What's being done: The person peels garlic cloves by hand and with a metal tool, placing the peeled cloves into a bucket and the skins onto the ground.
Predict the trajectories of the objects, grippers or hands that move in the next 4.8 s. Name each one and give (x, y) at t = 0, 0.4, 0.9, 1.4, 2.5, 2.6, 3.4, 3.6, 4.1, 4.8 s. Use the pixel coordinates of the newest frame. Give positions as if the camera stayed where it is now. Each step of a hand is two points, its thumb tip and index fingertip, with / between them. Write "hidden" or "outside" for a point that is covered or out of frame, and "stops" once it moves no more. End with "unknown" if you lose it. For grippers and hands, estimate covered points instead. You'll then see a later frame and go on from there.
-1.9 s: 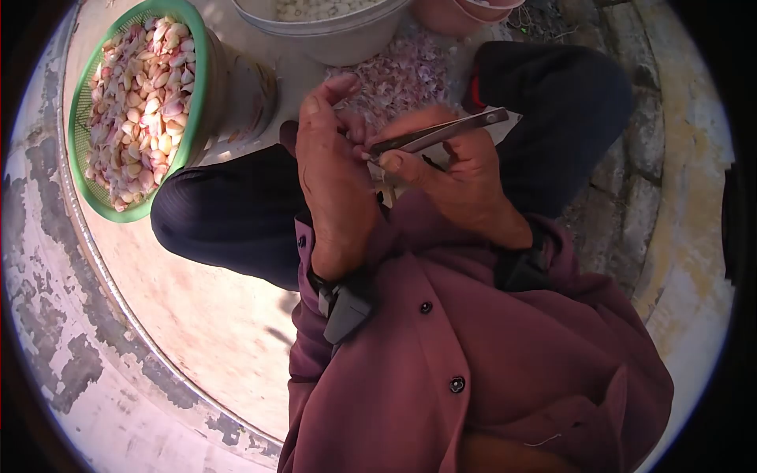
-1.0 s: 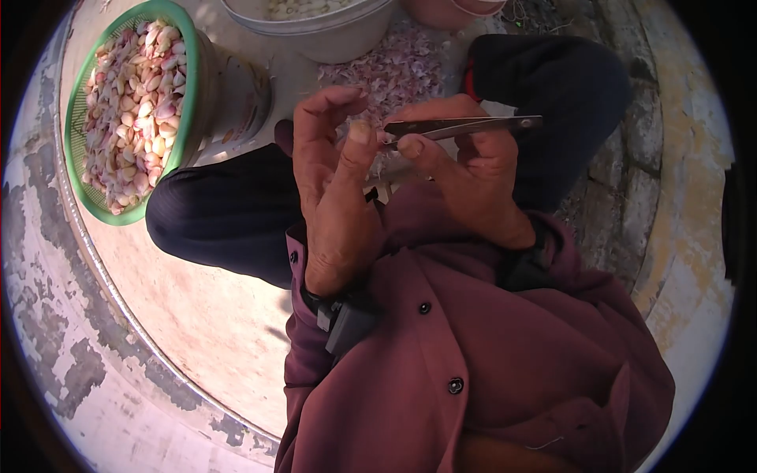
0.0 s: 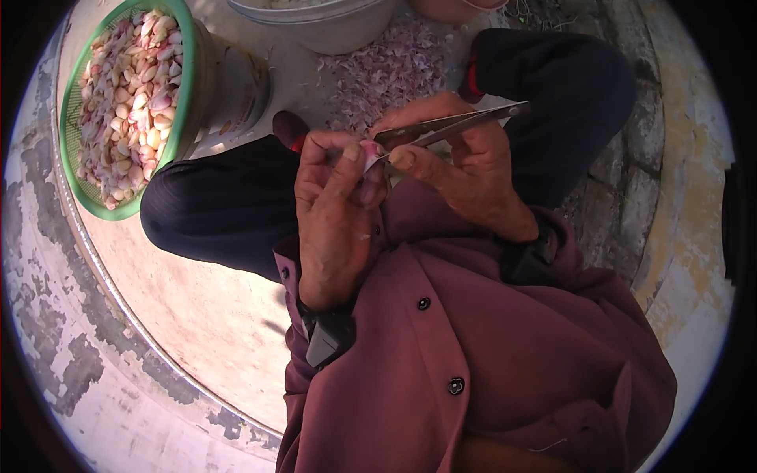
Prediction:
metal nail clipper: (447, 125) (449, 122) (446, 112) (456, 93) (441, 121) (443, 120) (487, 79) (462, 101) (442, 154) (445, 127)
garlic clove: (373, 154) (375, 162) (381, 164) (401, 167) (396, 185) (388, 181) (373, 166) (372, 158) (385, 168) (384, 167)
left hand: (350, 147)/(352, 143) (356, 158)/(351, 156) (359, 150)/(370, 149) (392, 169)/(419, 147) (387, 164)/(381, 170) (375, 155)/(374, 158) (362, 154)/(371, 141) (356, 146)/(374, 136) (365, 155)/(385, 143) (389, 162)/(397, 146)
right hand: (397, 168)/(394, 126) (407, 153)/(403, 132) (414, 135)/(405, 126) (424, 106)/(419, 102) (421, 145)/(407, 145) (421, 138)/(407, 135) (443, 88)/(440, 79) (420, 120)/(426, 100) (398, 187)/(392, 156) (407, 155)/(398, 141)

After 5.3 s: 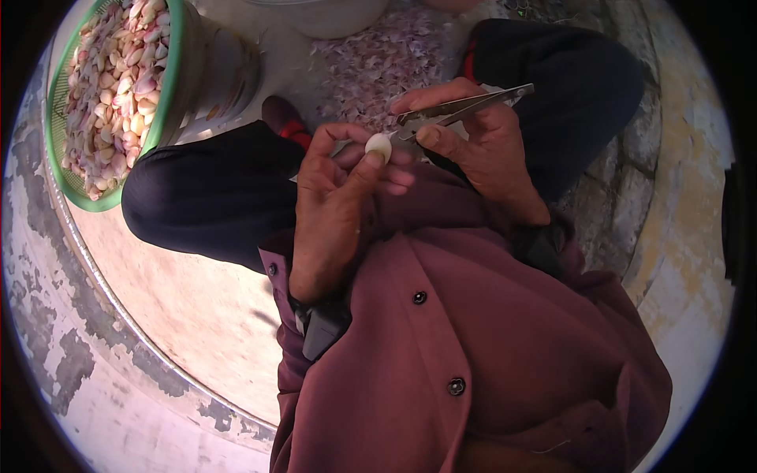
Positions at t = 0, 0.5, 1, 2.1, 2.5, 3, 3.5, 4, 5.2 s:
metal nail clipper: (464, 105) (461, 118) (459, 113) (418, 82) (407, 78) (399, 79) (392, 82) (406, 78) (463, 69)
garlic clove: hidden hidden hidden hidden hidden hidden hidden (105, 81) (334, 103)
garlic clove: hidden hidden hidden hidden hidden hidden hidden (107, 105) (308, 132)
right hand: (422, 136)/(416, 111) (419, 143)/(411, 132) (415, 135)/(406, 122) (399, 99)/(399, 91) (385, 94)/(386, 90) (380, 96)/(379, 90) (371, 102)/(374, 96) (384, 100)/(386, 95) (388, 117)/(382, 81)

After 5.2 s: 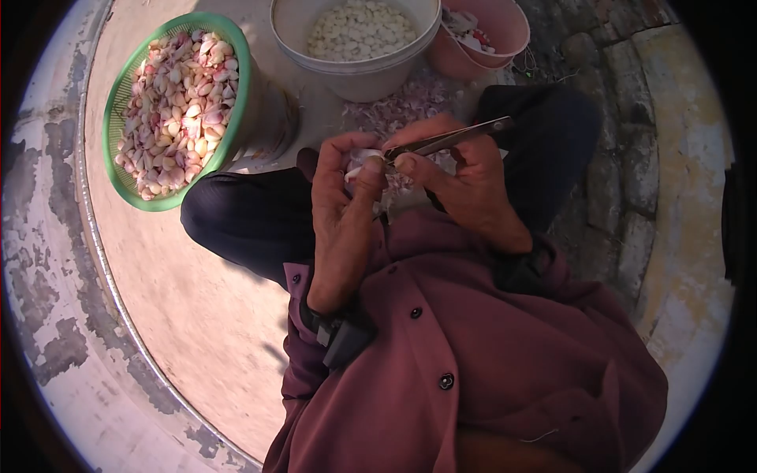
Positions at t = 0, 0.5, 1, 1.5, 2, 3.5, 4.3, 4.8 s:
metal nail clipper: (447, 138) (444, 135) (435, 133) (461, 122) (441, 135) (447, 146) (462, 124) (472, 117)
garlic clove: (370, 157) (370, 159) (369, 154) (371, 163) (387, 170) (381, 163) (391, 145) (351, 50)
left hand: (375, 157)/(373, 144) (377, 161)/(377, 146) (372, 170)/(368, 148) (374, 172)/(372, 162) (389, 181)/(386, 162) (377, 159)/(393, 153) (405, 155)/(403, 127) (327, 37)/(355, 36)
right hand: (402, 168)/(399, 146) (407, 165)/(400, 152) (404, 145)/(395, 137) (435, 128)/(431, 124) (406, 156)/(402, 150) (407, 166)/(406, 150) (434, 141)/(429, 131) (472, 135)/(455, 133)

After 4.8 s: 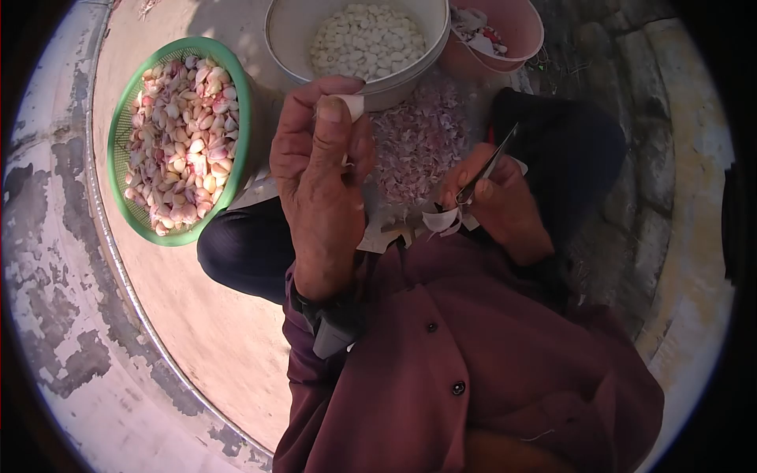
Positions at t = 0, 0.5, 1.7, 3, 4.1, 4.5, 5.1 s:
metal nail clipper: (487, 168) (467, 164) (464, 188) (470, 189) (476, 205) (491, 172) (483, 182)
garlic clove: hidden (348, 120) (398, 203) (409, 207) (407, 199) (418, 208) (419, 211)
left hand: (319, 98)/(354, 86) (345, 110)/(347, 106) (374, 187)/(398, 187) (392, 198)/(413, 196) (398, 195)/(404, 192) (410, 206)/(418, 193) (408, 206)/(407, 203)
right hand: (487, 191)/(469, 184) (444, 183)/(440, 174) (423, 211)/(419, 186) (437, 213)/(431, 199) (432, 220)/(434, 196) (453, 188)/(451, 175) (449, 206)/(446, 189)

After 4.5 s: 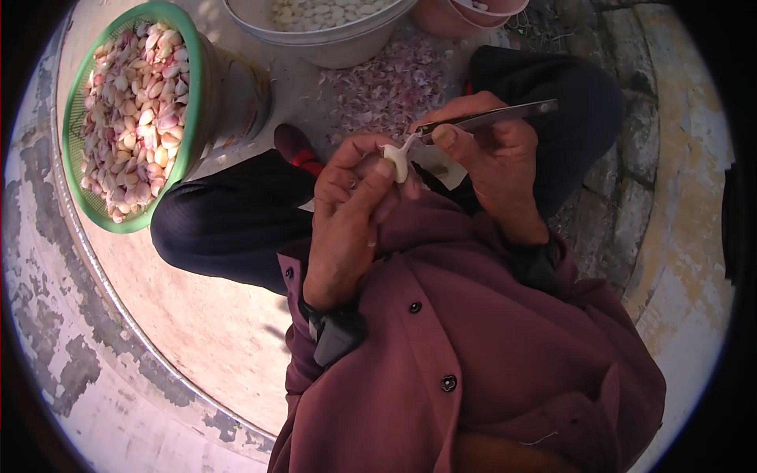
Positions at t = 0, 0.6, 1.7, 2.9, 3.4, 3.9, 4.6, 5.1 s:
metal nail clipper: (485, 118) (476, 130) (466, 130) (433, 130) (429, 129) (439, 127) (436, 181) (441, 142)
garlic clove: (396, 162) (398, 165) (390, 153) outside hidden hidden hidden hidden
garlic clove: hidden hidden hidden hidden (333, 137) (361, 164) (373, 180) (385, 180)
left hand: (386, 159)/(396, 143) (383, 159)/(383, 155) (376, 144)/(387, 135) outside (347, 132)/(362, 124) (374, 161)/(379, 152) (348, 152)/(388, 167) (361, 159)/(395, 178)
right hand: (439, 135)/(436, 121) (435, 158)/(430, 137) (427, 147)/(420, 132) (412, 149)/(408, 145) (410, 139)/(407, 125) (393, 166)/(388, 141) (392, 205)/(389, 174) (397, 175)/(394, 162)

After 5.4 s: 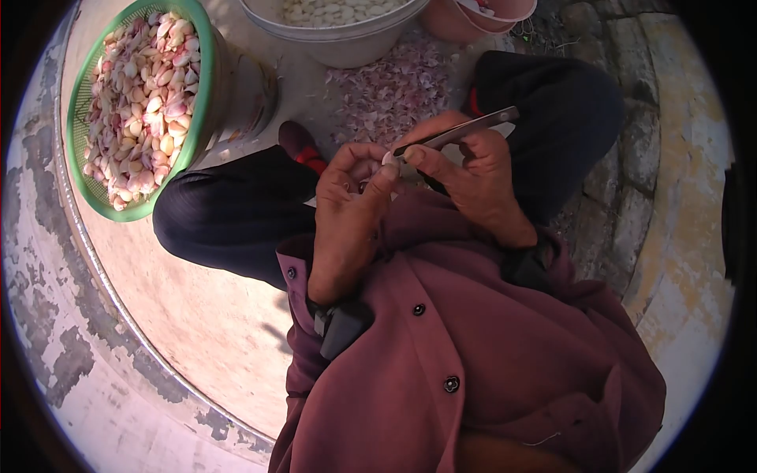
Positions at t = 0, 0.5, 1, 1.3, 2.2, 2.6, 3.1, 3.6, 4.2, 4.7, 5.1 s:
metal nail clipper: (455, 132) (463, 129) (458, 131) (460, 132) (464, 142) (464, 139) (487, 109) (438, 119) (452, 112) (446, 147) (454, 156)
garlic clove: (389, 161) (385, 154) (389, 154) (391, 156) (403, 170) (397, 167) (368, 165) hidden hidden hidden hidden
garlic clove: hidden hidden hidden hidden hidden hidden hidden hidden (347, 124) (363, 147) (370, 154)
left hand: (378, 157)/(392, 158) (370, 150)/(381, 147) (378, 156)/(376, 146) (377, 151)/(380, 145) (381, 153)/(385, 157) (419, 160)/(401, 151) (387, 161)/(392, 148) unknown
right hand: (412, 157)/(410, 146) (422, 147)/(421, 130) (417, 162)/(412, 143) (419, 159)/(412, 144) (420, 165)/(420, 148) (418, 159)/(419, 142) (452, 120)/(447, 111) (417, 134)/(416, 127) (415, 132)/(414, 120) (395, 185)/(391, 149) (404, 178)/(402, 152)

